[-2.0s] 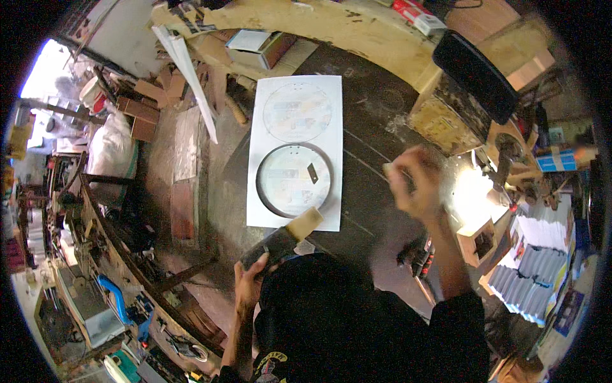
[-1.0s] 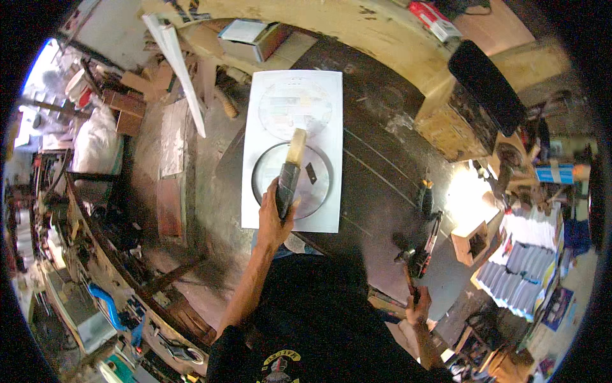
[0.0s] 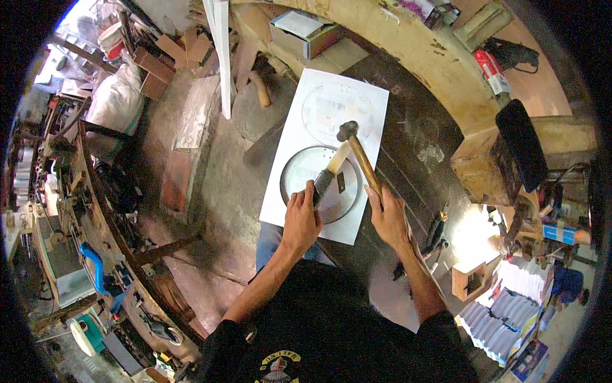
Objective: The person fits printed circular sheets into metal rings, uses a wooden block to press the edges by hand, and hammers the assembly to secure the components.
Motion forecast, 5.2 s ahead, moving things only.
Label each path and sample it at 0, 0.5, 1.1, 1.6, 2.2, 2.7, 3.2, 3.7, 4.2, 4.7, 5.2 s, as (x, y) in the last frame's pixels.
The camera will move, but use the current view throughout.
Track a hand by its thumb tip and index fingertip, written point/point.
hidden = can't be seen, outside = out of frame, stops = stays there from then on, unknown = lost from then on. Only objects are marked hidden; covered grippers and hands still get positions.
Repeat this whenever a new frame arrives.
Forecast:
white paper-covered plywood board with metal ring: (326, 149) (326, 149) (326, 149) (326, 149) (326, 149) (326, 149) (326, 149) (326, 149) (331, 156) (331, 182) (331, 182)
wooden block wrapped in black tape: (328, 174) (316, 166) (302, 170) (253, 178) (261, 162) (263, 169) (280, 223) (265, 231) (261, 198) (244, 181) (326, 227)
hammer with wooden handle: (361, 161) (365, 168) (330, 153) (386, 233) (288, 181) (292, 199) (349, 263) (314, 238) (368, 226) (366, 253) (376, 222)
left hand: (314, 211)/(308, 181) (311, 208)/(298, 179) (301, 202)/(284, 180) (224, 190)/(237, 168) (238, 167)/(253, 148) (233, 178)/(246, 156) (254, 246)/(258, 224) (253, 256)/(244, 241) (268, 221)/(257, 215) (248, 219)/(233, 205) (324, 265)/(313, 253)
right hand: (370, 194)/(373, 192) (372, 204)/(374, 200) (344, 182)/(351, 185) (381, 252)/(373, 263) (276, 213)/(285, 213) (268, 227)/(268, 234) (301, 288)/(296, 291) (308, 271)/(312, 267) (347, 238)/(347, 244) (343, 267)/(344, 267) (380, 257)/(376, 265)

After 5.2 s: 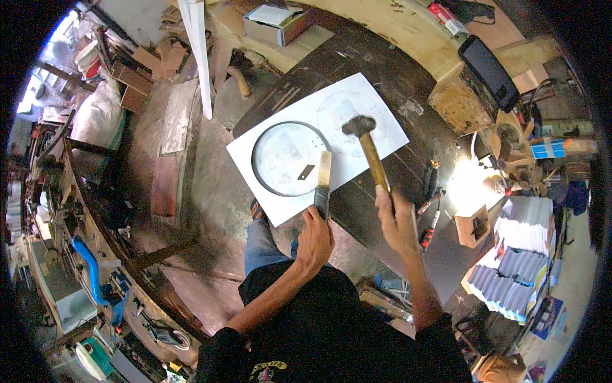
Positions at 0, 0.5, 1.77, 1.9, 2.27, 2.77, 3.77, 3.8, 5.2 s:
white paper-covered plywood board with metal ring: (320, 142) (320, 142) (322, 147) (324, 146) (320, 144) (292, 152) (307, 165) (306, 164) (313, 167)
wooden block wrapped in black tape: (323, 186) (324, 185) (360, 130) (336, 130) (363, 141) (339, 214) (287, 190) (287, 190) (399, 216)
hammer with wooden handle: (372, 158) (369, 179) (415, 193) (421, 195) stops
small dark metal blade piece: (306, 172) (306, 172) (306, 172) (306, 172) (306, 172) (306, 172) (306, 172) (306, 172) (276, 173)
left hand: (327, 226)/(314, 214) (325, 226)/(314, 210) (235, 154)/(239, 158) (237, 155)/(244, 158) (251, 194)/(260, 199) (213, 124)/(211, 140) (239, 142)/(234, 162) (239, 141)/(234, 161) (224, 179)/(217, 161)
right hand: (383, 192)/(381, 205) (375, 206)/(378, 208) (358, 149)/(372, 110) (343, 141)/(351, 120) (386, 136)/(392, 126) (365, 208)/(379, 192) (291, 196)/(302, 181) (293, 195)/(304, 182) (286, 176)/(284, 170)

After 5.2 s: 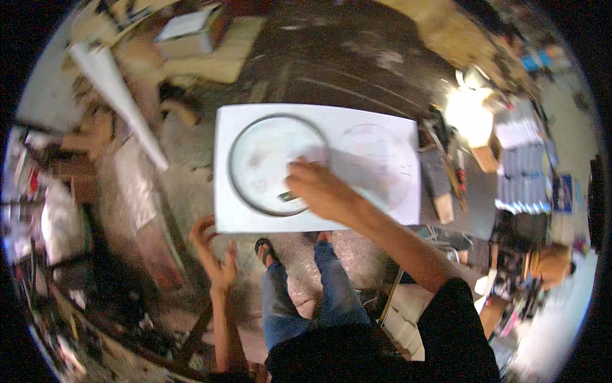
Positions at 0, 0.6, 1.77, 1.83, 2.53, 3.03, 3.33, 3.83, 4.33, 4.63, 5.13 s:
white paper-covered plywood board with metal ring: (323, 168) (322, 168) (278, 99) (296, 94) (350, 103) (349, 81) (357, 86) (369, 103) (289, 136) (293, 156) (289, 150)
red-handled pincers: (460, 170) (460, 170) (446, 136) (454, 142) (494, 155) (357, 203) (339, 197) (347, 203) (446, 185) (449, 157) (459, 161)
left hand: (228, 234)/(207, 218) (218, 229)/(202, 210) (98, 208)/(79, 195) (104, 216)/(86, 204) (145, 253)/(119, 235) (159, 251)/(105, 233) (176, 258)/(114, 230) (157, 251)/(145, 238) (130, 252)/(115, 234) (219, 300)/(186, 271) (240, 261)/(215, 257)
right hand: (298, 193)/(292, 188) (431, 172)/(433, 164) (443, 156)/(447, 155) (445, 151)/(447, 153) (486, 151)/(492, 145) (378, 257)/(365, 234) (365, 247)/(357, 223) (358, 231)/(354, 228) (443, 197)/(447, 199) (448, 162)/(445, 165) (415, 183)/(422, 169)

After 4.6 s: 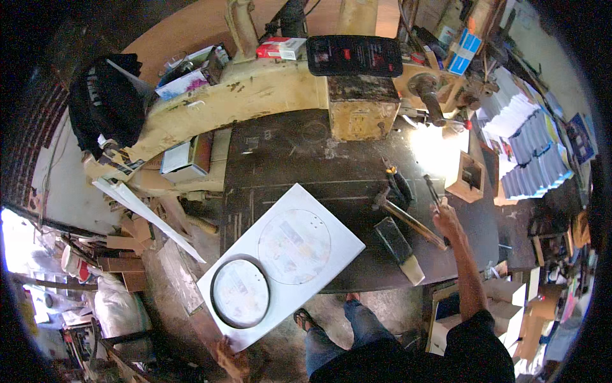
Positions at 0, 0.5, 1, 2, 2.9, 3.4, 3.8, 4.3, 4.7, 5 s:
white paper-covered plywood board with metal ring: (273, 266) (281, 252) (264, 224) (263, 266) (269, 257) (242, 263) (187, 257) (218, 256) (227, 261) (218, 271)
wooden block wrapped in black tape: (399, 249) (399, 249) (397, 225) (264, 340) (339, 270) (367, 258) stops
red-handled pincers: (437, 203) (439, 212) (439, 212) (439, 212) (439, 212) (440, 200) (384, 283) (262, 314) (260, 326) (267, 318)
left hand: (245, 360)/(221, 342) (265, 333)/(245, 331) (284, 309)/(270, 304) (271, 314)/(275, 314) (281, 323)/(269, 320) (220, 330)/(217, 330) (159, 315)/(147, 314) (193, 328)/(173, 320) (202, 334)/(184, 327) (194, 342)/(181, 328)
right hand: (436, 209)/(436, 212) (393, 252)/(404, 232) (393, 237)/(391, 204) (264, 338)/(268, 319) (320, 269)/(339, 256) (442, 207)/(441, 197) (385, 280)/(383, 263) (302, 328)/(279, 310) (298, 342)/(289, 313) (302, 325)/(292, 294)

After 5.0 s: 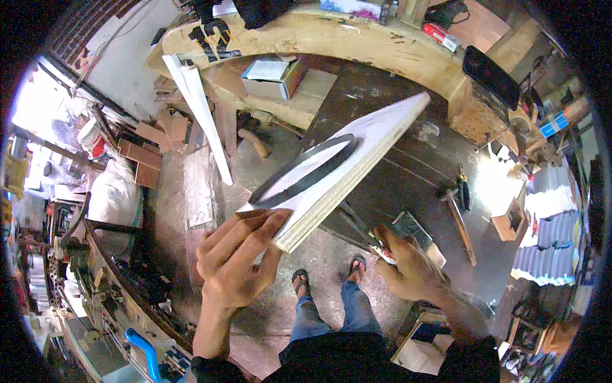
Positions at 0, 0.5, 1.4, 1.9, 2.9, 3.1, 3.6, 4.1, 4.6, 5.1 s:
white paper-covered plywood board with metal ring: (335, 168) (324, 182) (337, 172) (347, 183) (325, 228) (320, 243) (330, 235) (327, 234) (300, 246) (292, 250)
wooden block wrapped in black tape: (416, 236) (416, 236) (417, 214) (445, 172) (441, 252) (399, 277) (373, 273) (388, 282) (400, 295) (384, 266)
red-handled pincers: (371, 237) (472, 228) (471, 241) stops
left hand: (267, 238)/(275, 209) (239, 275)/(237, 260) (235, 204)/(232, 197) (338, 280)/(339, 280) (259, 256)/(252, 245) (260, 277)/(260, 276) (284, 284)/(282, 278) (283, 283)/(280, 277) (248, 287)/(246, 282) (239, 291)/(230, 285)
right hand: (379, 263)/(379, 228) (466, 232)/(466, 230) (404, 225)/(417, 204) (439, 173)/(451, 155) (446, 247)/(458, 240) (412, 275)/(423, 260) (375, 280)/(387, 264) (357, 298)/(374, 282) (413, 305)/(425, 284) (379, 265)/(387, 254)

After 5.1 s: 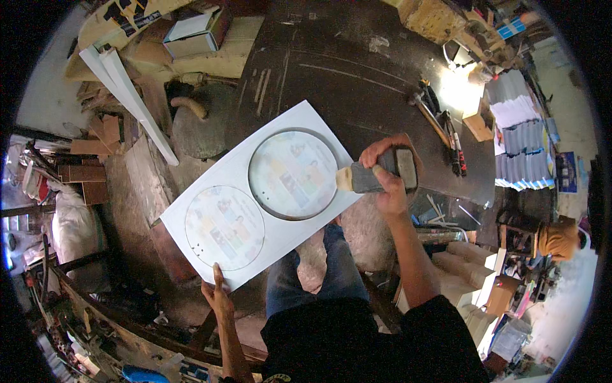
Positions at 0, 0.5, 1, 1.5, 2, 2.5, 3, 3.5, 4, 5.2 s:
white paper-covered plywood board with metal ring: (258, 198) (256, 197) (282, 146) (249, 77) (235, 88) (229, 109) (219, 125) (233, 124) (250, 90) (280, 160)
wooden block wrapped in black tape: (377, 173) (377, 171) (408, 122) (418, 137) (418, 137) (418, 137) (418, 137) (418, 137) (418, 137) (361, 134)
red-handled pincers: (454, 144) (454, 144) (454, 144) (447, 132) (420, 187) (300, 139) (306, 140) (319, 136) (367, 152) hidden
left hand: (219, 271)/(208, 269) (221, 282)/(208, 273) (68, 250)/(89, 206) (107, 209)/(98, 192) (135, 223)/(132, 212) (128, 251)/(160, 227) (146, 265)/(183, 252) (158, 264)/(190, 250) (152, 241)/(165, 227) (256, 228)/(244, 226)
right hand: (371, 174)/(376, 158) (372, 169)/(364, 154) (407, 117)/(417, 108) (444, 143)/(448, 135) (409, 188)/(410, 179) (322, 186)/(313, 147) (327, 191)/(327, 151) (332, 180)/(344, 140) (362, 171)/(365, 152) (411, 133)/(416, 94)

